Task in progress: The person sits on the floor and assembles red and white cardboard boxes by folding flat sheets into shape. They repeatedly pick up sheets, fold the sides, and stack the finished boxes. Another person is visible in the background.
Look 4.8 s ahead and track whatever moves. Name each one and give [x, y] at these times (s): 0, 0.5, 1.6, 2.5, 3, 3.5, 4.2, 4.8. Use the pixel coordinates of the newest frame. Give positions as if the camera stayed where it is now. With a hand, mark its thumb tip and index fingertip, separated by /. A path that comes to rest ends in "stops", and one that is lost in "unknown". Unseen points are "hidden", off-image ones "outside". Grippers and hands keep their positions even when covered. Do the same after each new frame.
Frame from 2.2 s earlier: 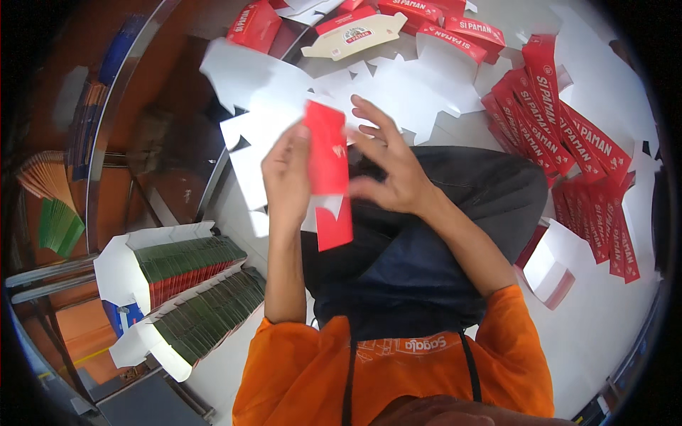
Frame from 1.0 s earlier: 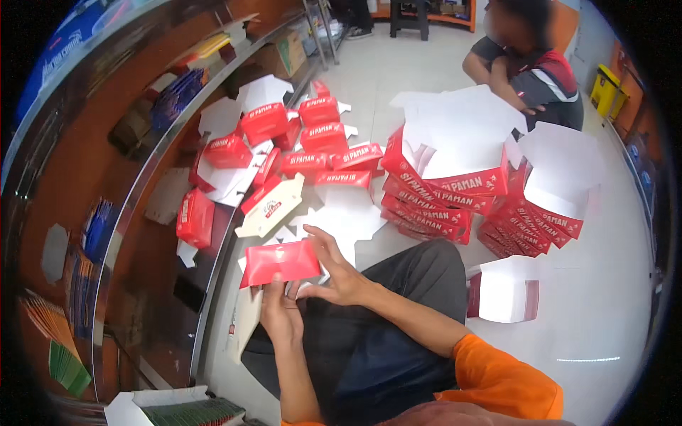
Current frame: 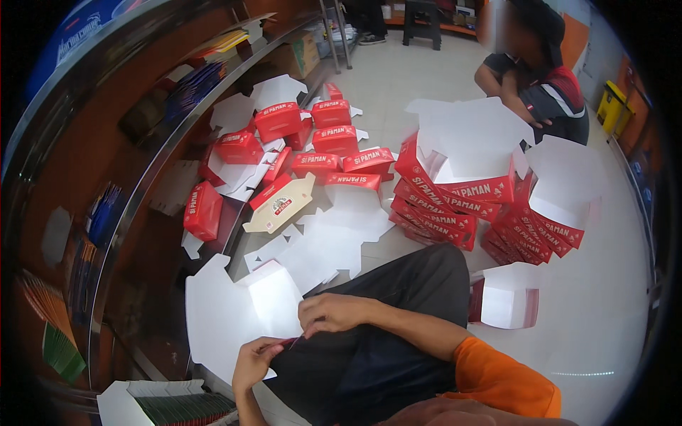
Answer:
red and white cardboard box: [256, 314] [250, 319] [269, 273] [284, 267] [286, 247] [494, 265] [509, 290] [499, 293]
red and white cardboard box: [295, 259] [295, 259] [295, 259] [295, 259] [295, 259] [295, 259] [298, 258] [308, 285]
left hand: [282, 346]/[282, 343] [278, 332]/[283, 330] [256, 279]/[260, 272] [276, 265]/[277, 259] [288, 304]/[290, 297] [389, 283]/[405, 272] [320, 276]/[322, 272] [307, 292]/[305, 281]
right hand: [313, 338]/[308, 331] [299, 326]/[288, 320] [300, 331]/[282, 300] [311, 291]/[294, 272] [344, 320]/[353, 241] [514, 320]/[510, 317] [508, 316]/[513, 296] [326, 275]/[328, 259]

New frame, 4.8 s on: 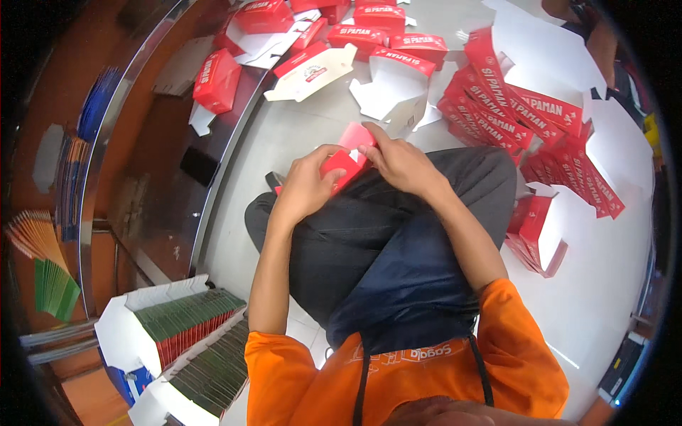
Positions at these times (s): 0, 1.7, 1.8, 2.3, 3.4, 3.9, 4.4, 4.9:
red and white cardboard box: [346, 160] [348, 184] [350, 186] [345, 182] [335, 153] [324, 138] [318, 167] [323, 164]
left hand: [343, 168]/[340, 156] [355, 178]/[356, 175] [355, 180]/[356, 176] [348, 183]/[353, 177] [301, 117]/[315, 116] [359, 151]/[351, 139] [370, 173]/[359, 160] [367, 171]/[350, 156]
right hand: [368, 150]/[370, 133] [377, 167]/[376, 159] [377, 168]/[375, 162] [379, 180]/[366, 171] [353, 228]/[351, 183] [393, 173]/[396, 122] [383, 171]/[377, 152] [387, 168]/[378, 151]

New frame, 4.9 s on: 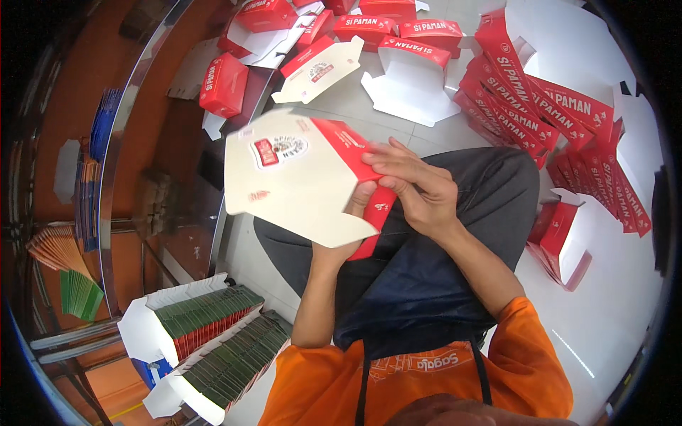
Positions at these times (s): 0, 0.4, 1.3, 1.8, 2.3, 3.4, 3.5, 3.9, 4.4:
red and white cardboard box: [318, 177] [326, 188] [287, 174] [316, 178] [316, 171] [308, 175] [300, 195] [310, 197] [310, 201]
left hand: [365, 182]/[350, 164] [365, 189]/[347, 162] [283, 173]/[266, 146] [345, 160]/[317, 136] [340, 150]/[317, 130] [334, 232]/[342, 214] [329, 236]/[334, 226] [321, 217]/[325, 215] [330, 217]/[337, 215]
right hand: [386, 179]/[375, 161] [383, 184]/[372, 160] [362, 224]/[338, 204] [372, 203]/[355, 158] [375, 196]/[365, 160] [373, 183]/[368, 160] [361, 203]/[356, 164] [367, 190]/[363, 185] [358, 206]/[350, 195]

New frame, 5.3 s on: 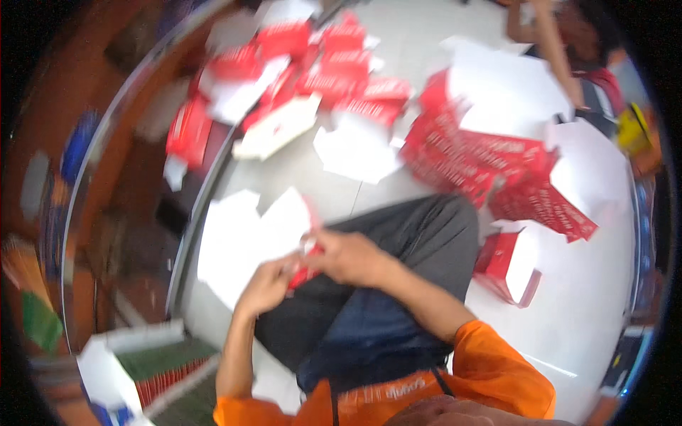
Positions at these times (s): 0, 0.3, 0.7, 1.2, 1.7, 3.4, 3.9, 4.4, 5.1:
red and white cardboard box: [272, 243] [308, 207] [321, 194] [333, 194] [327, 198] [516, 267] stops
red and white flat cardboard sheet: [240, 98] [240, 98] [240, 98] [240, 98] [240, 98] [240, 98] [240, 98] [243, 95] [214, 64]
left hand: [297, 261]/[305, 259] [285, 204]/[295, 199] [300, 181]/[303, 167] [295, 155]/[304, 148] [310, 185]/[310, 170] [134, 422]/outside [269, 183]/[262, 174] [290, 183]/[284, 177] [292, 179]/[287, 174]
right hand: [320, 264]/[306, 256] [306, 260]/[307, 221] [315, 247]/[318, 202] [317, 269]/[315, 226] [331, 237]/[327, 204] [518, 306]/[512, 293] [407, 198]/[403, 183] [245, 106]/[252, 106] [224, 37]/[225, 36]

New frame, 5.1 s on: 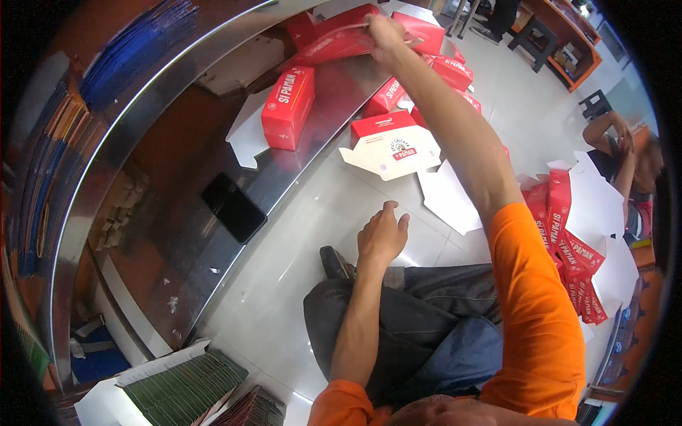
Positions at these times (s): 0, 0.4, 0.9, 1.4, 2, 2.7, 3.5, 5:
red and white flat cardboard sheet: [339, 40] [359, 41] [510, 232] [498, 304] [500, 307] [502, 315] [490, 331] [514, 322]
left hand: [405, 218]/[393, 207] [399, 205]/[389, 199] [377, 187]/[399, 175] [451, 272]/[441, 245] [455, 286]/[446, 267] [450, 318]/[441, 304] [451, 363]/[450, 345] [469, 341]/[463, 333]
right hand: [367, 17]/[366, 16] outside [588, 264]/[583, 205] [557, 321]/[546, 307] [535, 323]/[535, 314] [538, 314]/[542, 305] [519, 317]/[529, 313] [553, 335]/[552, 323]

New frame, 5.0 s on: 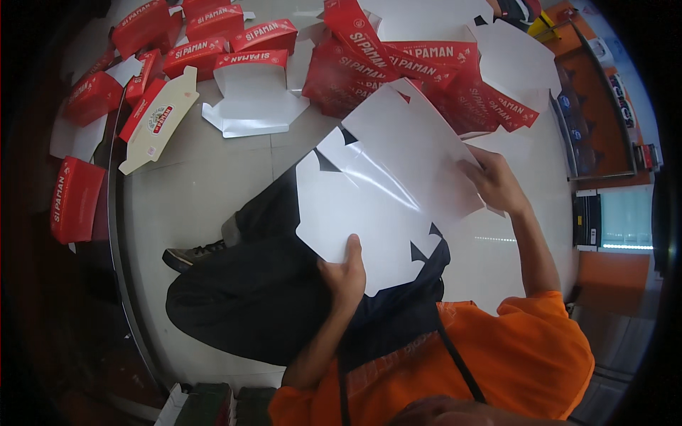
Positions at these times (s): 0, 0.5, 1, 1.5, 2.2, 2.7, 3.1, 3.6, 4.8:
red and white flat cardboard sheet: [386, 186] [369, 207] [357, 210] [355, 217] [387, 204] [364, 211] [375, 199] [373, 204] [374, 208]
left hand: [352, 237]/[343, 230] [365, 239]/[354, 229] [351, 238]/[356, 227] [345, 236]/[347, 230] [327, 253]/[315, 232] [322, 259]/[311, 240] [313, 227]/[296, 212] [309, 210]/[296, 193] [311, 206]/[296, 183]
right hand: [463, 168]/[453, 154] [436, 223]/[415, 189] [378, 270]/[364, 232] [373, 217]/[376, 177] [454, 157]/[454, 130] [384, 186]/[409, 150] [452, 151]/[450, 139] [419, 134]/[412, 94] [372, 158]/[349, 131]

